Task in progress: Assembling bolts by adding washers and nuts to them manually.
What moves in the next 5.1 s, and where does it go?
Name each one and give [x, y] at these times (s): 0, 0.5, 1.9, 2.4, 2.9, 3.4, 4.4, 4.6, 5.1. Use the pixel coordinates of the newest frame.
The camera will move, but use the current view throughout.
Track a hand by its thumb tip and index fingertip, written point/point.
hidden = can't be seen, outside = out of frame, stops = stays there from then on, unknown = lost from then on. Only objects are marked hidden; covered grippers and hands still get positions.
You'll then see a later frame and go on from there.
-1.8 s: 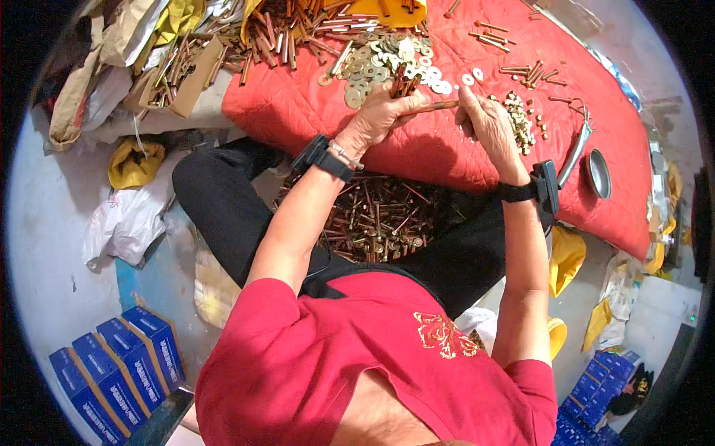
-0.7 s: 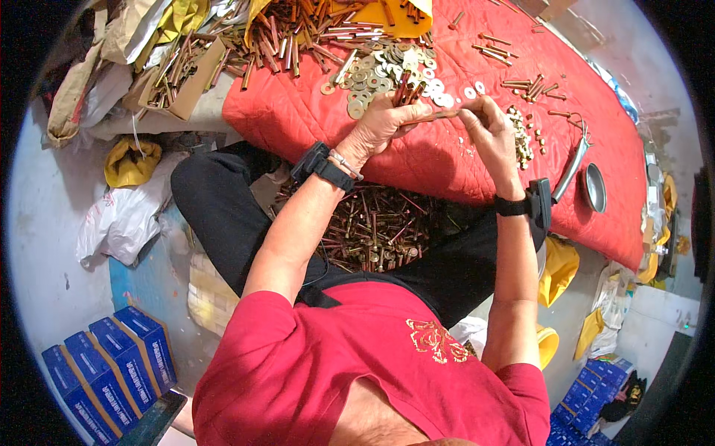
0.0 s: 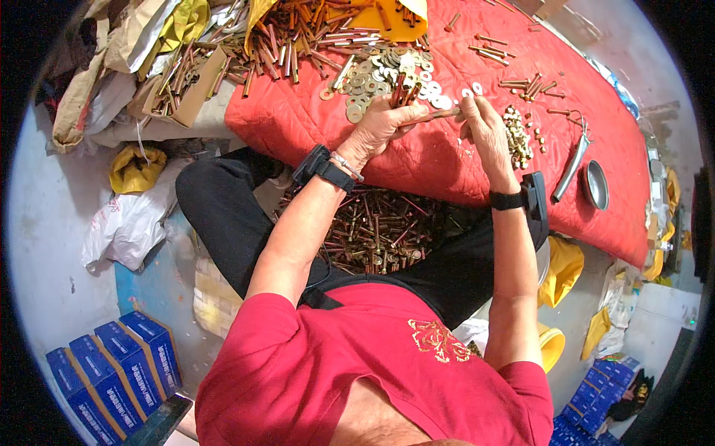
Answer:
bunch of copper-colored bolt sleeves: [404, 93] [366, 81] [366, 125] [349, 127] [347, 130] [335, 121] [306, 119] [301, 110] [329, 97]
small steel bowl: [595, 184] [595, 184] [595, 184] [595, 184] [594, 184] [563, 246] hidden hidden hidden
metal hand rake: [574, 158] [574, 158] [574, 158] [574, 158] [574, 158] [574, 158] [588, 156] [573, 123] [473, 83]
left hand: [422, 109]/[417, 117] [390, 82]/[388, 86] [361, 107]/[374, 110] [343, 104]/[358, 106] [345, 111]/[356, 114] [332, 101]/[348, 108] [299, 98]/[313, 103] [293, 92]/[305, 94] [319, 80]/[330, 83]
right hand: [462, 102]/[464, 114] [469, 106]/[459, 118] [428, 113]/[428, 110] [558, 161]/[581, 160] [572, 183]/[580, 178] [556, 254]/[558, 251] [574, 163]/[581, 156] [557, 138]/[568, 123] [470, 110]/[481, 89]

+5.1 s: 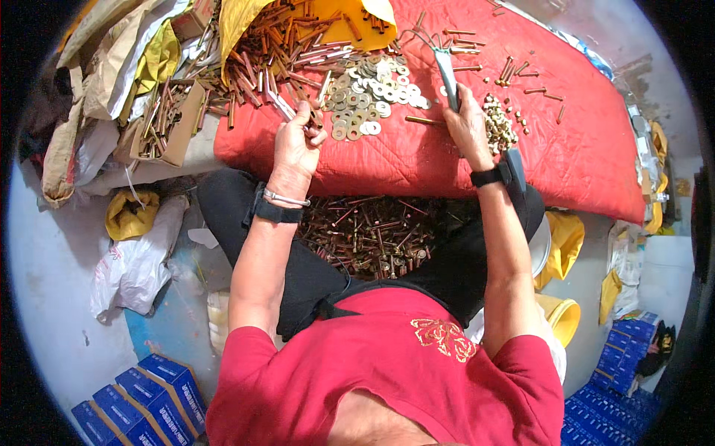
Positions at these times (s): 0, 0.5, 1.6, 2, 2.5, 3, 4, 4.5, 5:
bunch of copper-colored bolt sleeves: [313, 117] [334, 104] [327, 108] [327, 105] [341, 104] [347, 115] [349, 140] [357, 125] [351, 130]
long brass expansion bolt: [425, 120] [425, 120] [382, 134] [374, 130] [363, 125] [368, 140] [375, 147] [378, 150] [367, 165]
metal hand rake: [449, 80] [428, 70] [406, 68] stops
left hand: [300, 102]/[311, 104] [335, 92]/[347, 99] [337, 100]/[347, 104] [342, 102]/[349, 107] [356, 115]/[377, 125] [364, 127]/[378, 138] [360, 158]/[367, 153] [372, 141]/[382, 153] [372, 148]/[377, 158]
right hand: [450, 106]/[457, 84] [422, 86]/[432, 66] [390, 140]/[384, 130] [404, 126]/[407, 127] [415, 129]/[414, 123] [417, 130]/[410, 119] [387, 185]/[397, 183] [424, 156]/[415, 140] [398, 172]/[392, 161]

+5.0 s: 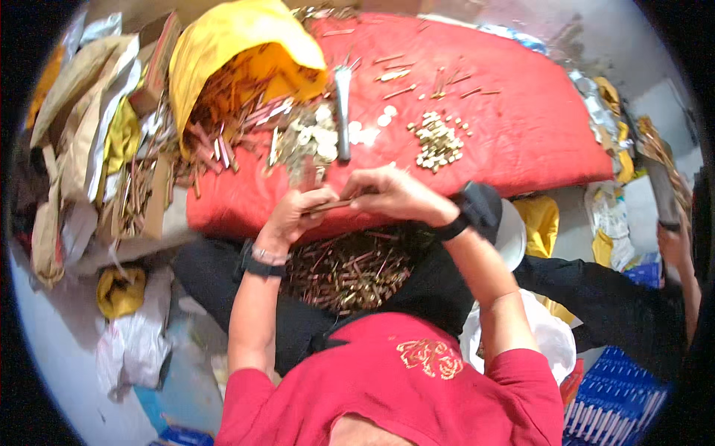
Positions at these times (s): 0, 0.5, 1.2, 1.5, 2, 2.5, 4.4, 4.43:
bunch of copper-colored bolt sleeves: [306, 177] [283, 168] [295, 164] [284, 171] [267, 165] [271, 162] [296, 163] [295, 159]
long brass bolt: hidden hidden hidden [313, 145] [314, 172] [316, 175] hidden hidden
left hand: [328, 190]/[335, 198] [293, 161]/[309, 167] [295, 159]/[314, 165] [273, 158]/[289, 152] [268, 160]/[281, 150] [273, 158]/[279, 147] [289, 156]/[296, 154] [294, 153]/[300, 153]
right hand: [355, 207]/[348, 198] [446, 85]/[445, 90] [406, 86]/[408, 92] [331, 159]/[333, 153] [336, 189]/[336, 178] [338, 192]/[340, 182] [323, 127]/[320, 131] [337, 125]/[326, 131]

